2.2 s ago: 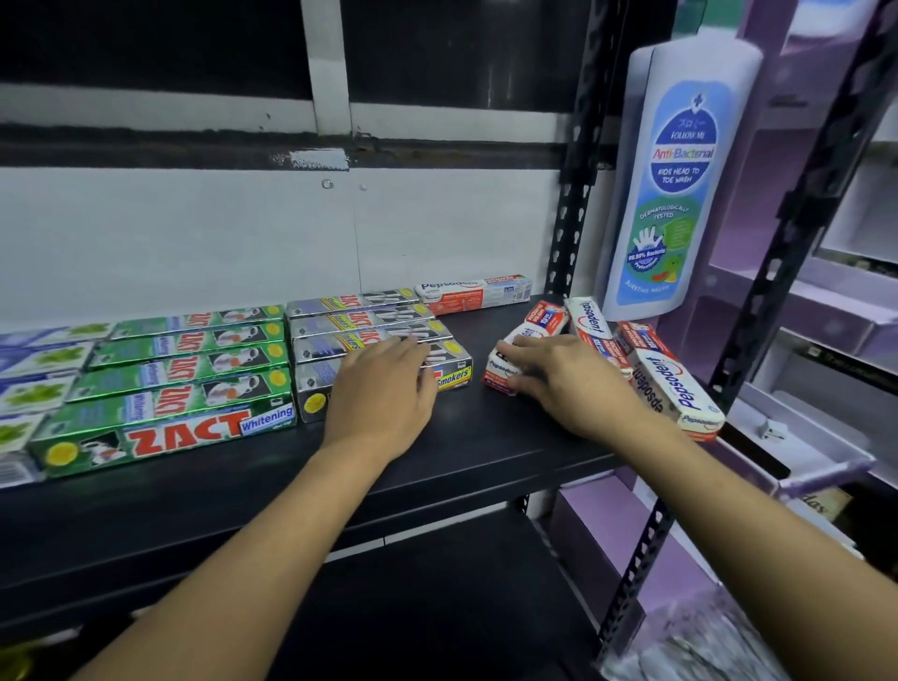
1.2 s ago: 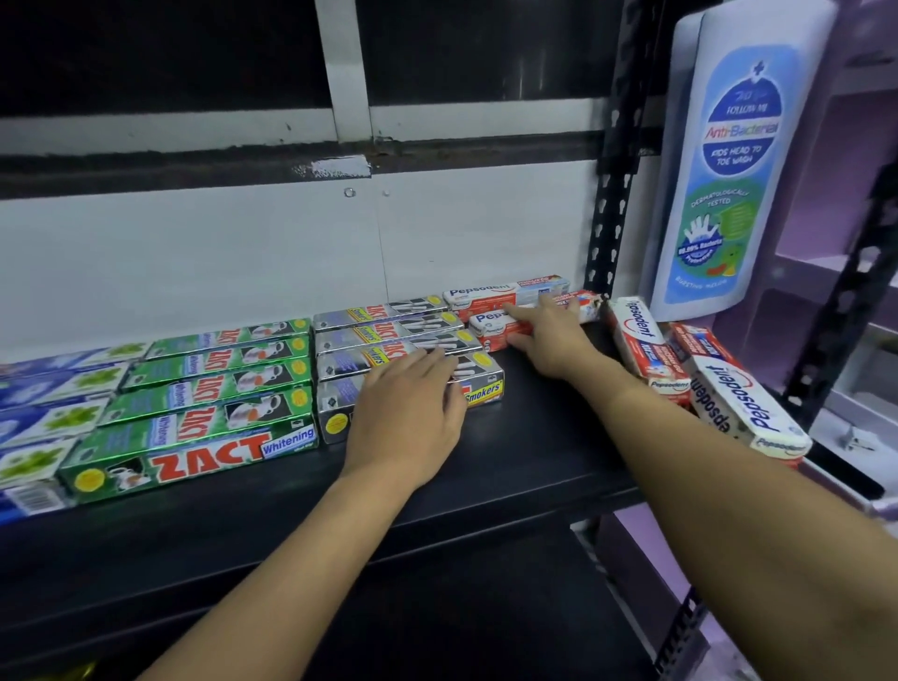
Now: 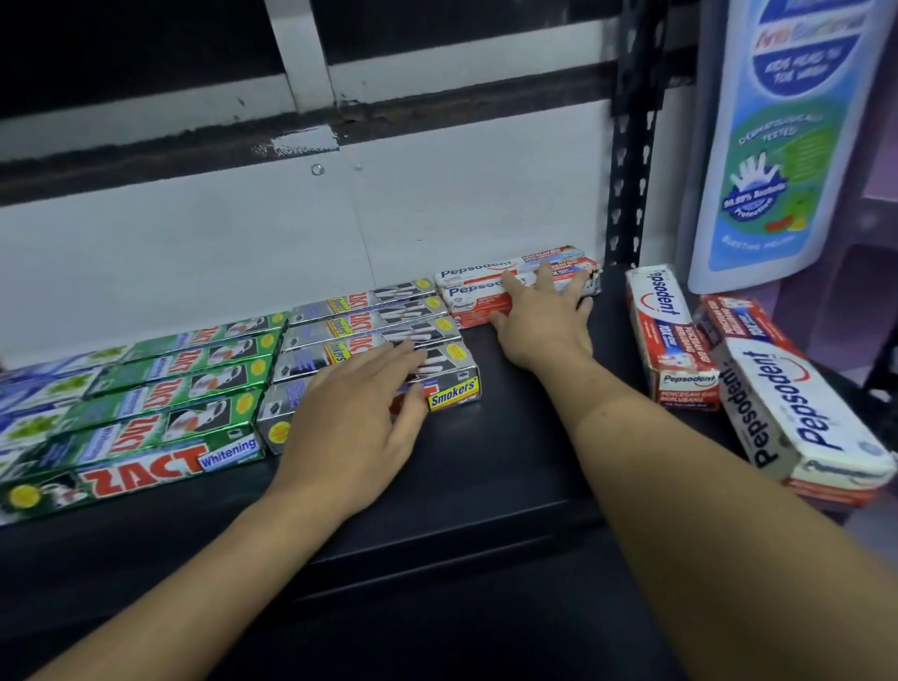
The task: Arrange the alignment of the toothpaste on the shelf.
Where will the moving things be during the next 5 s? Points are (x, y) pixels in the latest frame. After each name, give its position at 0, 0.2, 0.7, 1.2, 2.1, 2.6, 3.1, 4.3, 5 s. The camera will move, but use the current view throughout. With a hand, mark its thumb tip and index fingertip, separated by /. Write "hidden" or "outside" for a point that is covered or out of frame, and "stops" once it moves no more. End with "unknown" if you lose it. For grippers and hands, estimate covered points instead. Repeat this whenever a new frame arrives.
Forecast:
red and white Pepsodent toothpaste box: (671, 336) (671, 336) (671, 336) (658, 330) (598, 403) (617, 383) (593, 357) (564, 314) (546, 311)
left hand: (420, 385)/(425, 354) (420, 386)/(426, 354) (415, 387)/(419, 362) (410, 385)/(415, 368) (406, 383)/(413, 366) (408, 382)/(412, 370) (407, 381)/(411, 372) (411, 384)/(416, 359) (415, 388)/(419, 354)
right hand: (497, 306)/(508, 268) (498, 307)/(511, 270) (505, 306)/(522, 268) (634, 353)/(665, 333) (568, 440)/(633, 405) (569, 374)/(607, 327) (566, 365)/(583, 311) (575, 325)/(541, 307) (516, 329)/(557, 282)

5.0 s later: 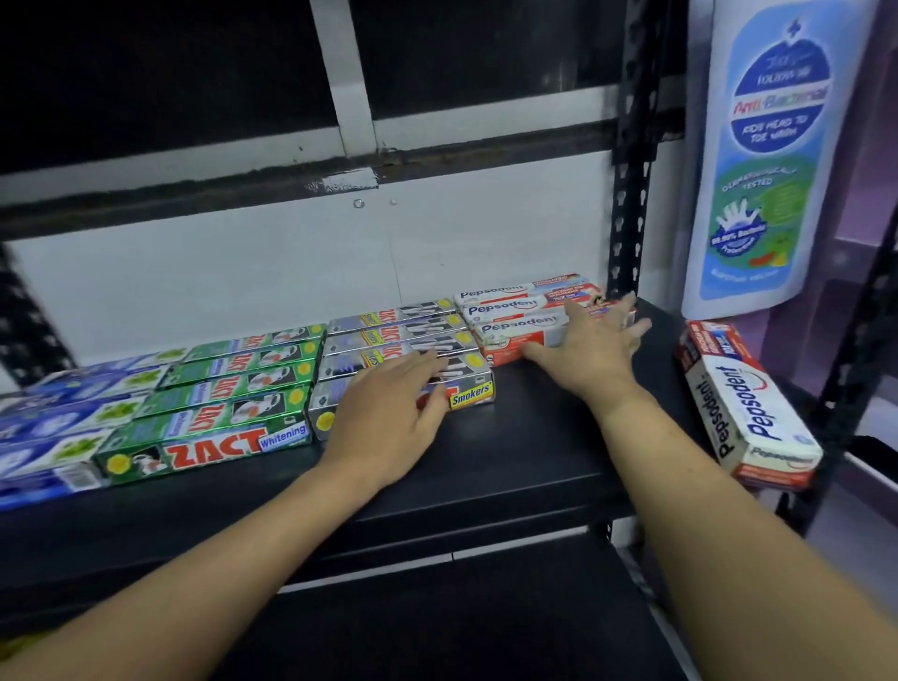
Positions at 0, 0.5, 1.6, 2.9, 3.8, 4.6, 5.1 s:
red and white Pepsodent toothpaste box: (747, 400) (747, 400) (747, 400) (653, 394) (587, 356) (575, 347) (574, 348)
right hand: (526, 343)/(563, 304) (523, 340)/(567, 307) (528, 341)/(574, 306) (624, 430)/(650, 400) (560, 370)/(561, 328) (541, 359)/(537, 325) (538, 355)/(536, 324)

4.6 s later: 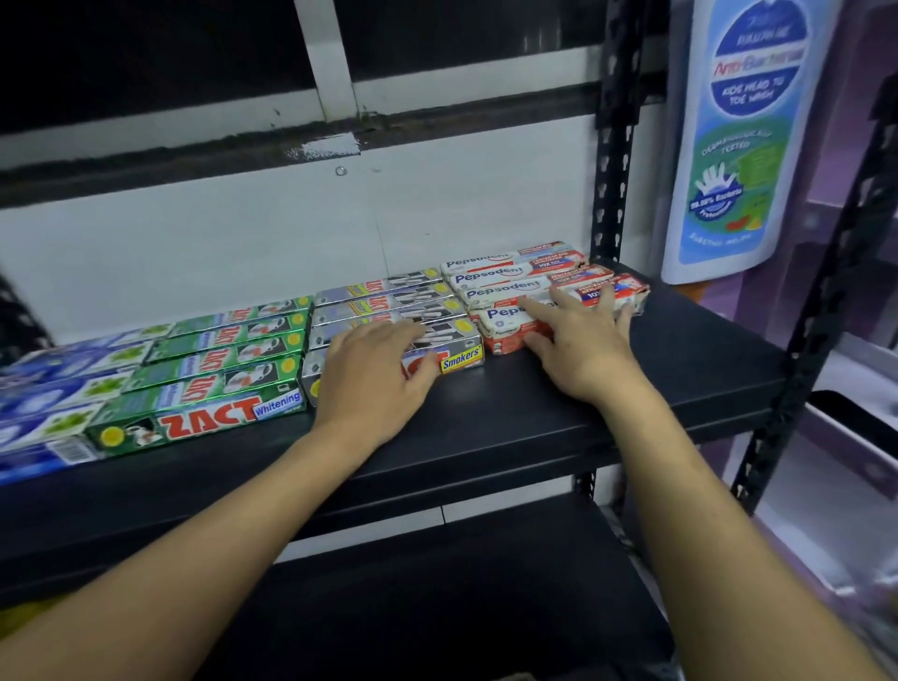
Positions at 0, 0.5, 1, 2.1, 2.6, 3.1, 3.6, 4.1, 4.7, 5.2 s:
left hand: (431, 352)/(422, 336) (432, 351)/(423, 335) (434, 352)/(423, 333) (435, 352)/(424, 333) (436, 351)/(430, 331) (490, 293)/(481, 284) (490, 305)/(486, 285) (493, 303)/(490, 284) (462, 280)/(452, 269) (473, 277)/(457, 265)
right hand: (528, 323)/(524, 290) (525, 319)/(522, 289) (530, 323)/(526, 291) (538, 317)/(535, 294) (528, 319)/(529, 298) (570, 316)/(566, 278) (572, 312)/(565, 284) (570, 315)/(560, 286) (558, 317)/(552, 282) (551, 316)/(550, 283)

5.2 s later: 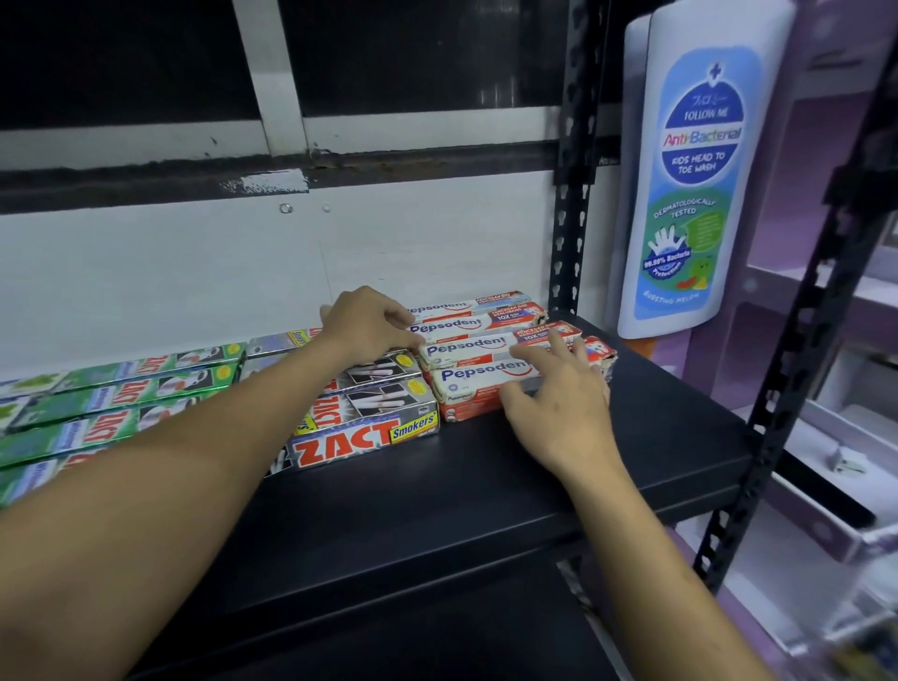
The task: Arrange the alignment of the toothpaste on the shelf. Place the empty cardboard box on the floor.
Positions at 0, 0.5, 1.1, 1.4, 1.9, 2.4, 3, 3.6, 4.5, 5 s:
red and white Pepsodent toothpaste box: (522, 376) (524, 374) (524, 376) (523, 374) (528, 374) (540, 370) stops
left hand: (429, 330)/(413, 316) (428, 327)/(414, 323) (414, 308)/(398, 301) (412, 310)/(395, 303) (341, 308)/(330, 291) (61, 502)/(82, 435) (67, 503)/(87, 441) outside outside outside
right hand: (513, 380)/(512, 342) (512, 378)/(507, 345) (514, 375)/(505, 351) (512, 374)/(502, 352) (503, 377)/(497, 348) (280, 446)/(293, 390) (283, 452)/(234, 422) outside/(123, 653) outside outside

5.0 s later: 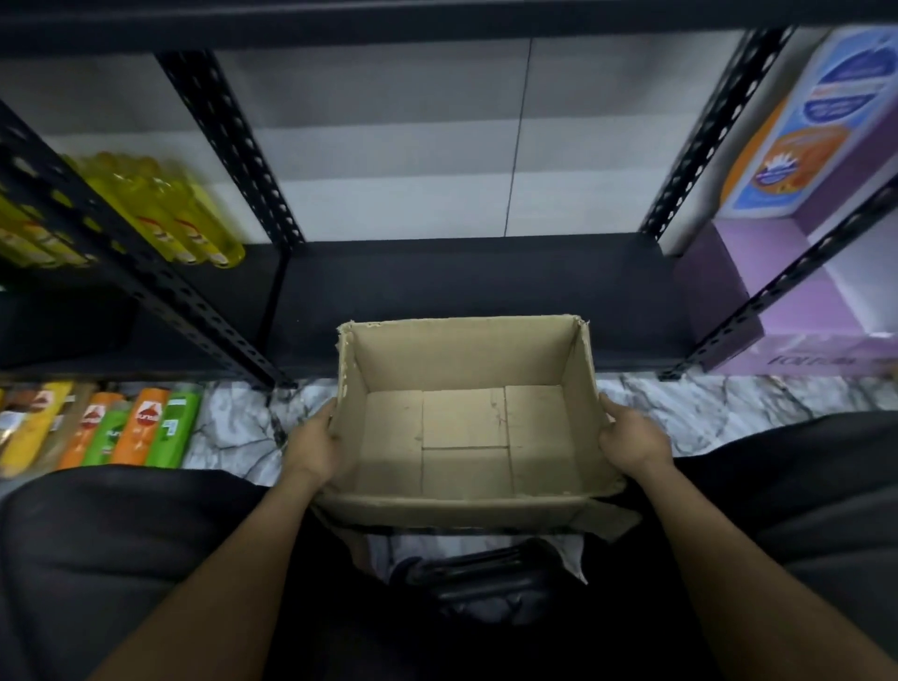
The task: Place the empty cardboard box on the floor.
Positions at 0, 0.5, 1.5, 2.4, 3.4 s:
empty brown cardboard box: (467, 424) (568, 320) hidden outside (829, 472)
left hand: (336, 432)/(341, 401) (370, 288)/(390, 257) outside (770, 466)/(767, 445) (736, 451)/(712, 391)
right hand: (603, 426)/(600, 388) (790, 304)/(779, 262) unknown

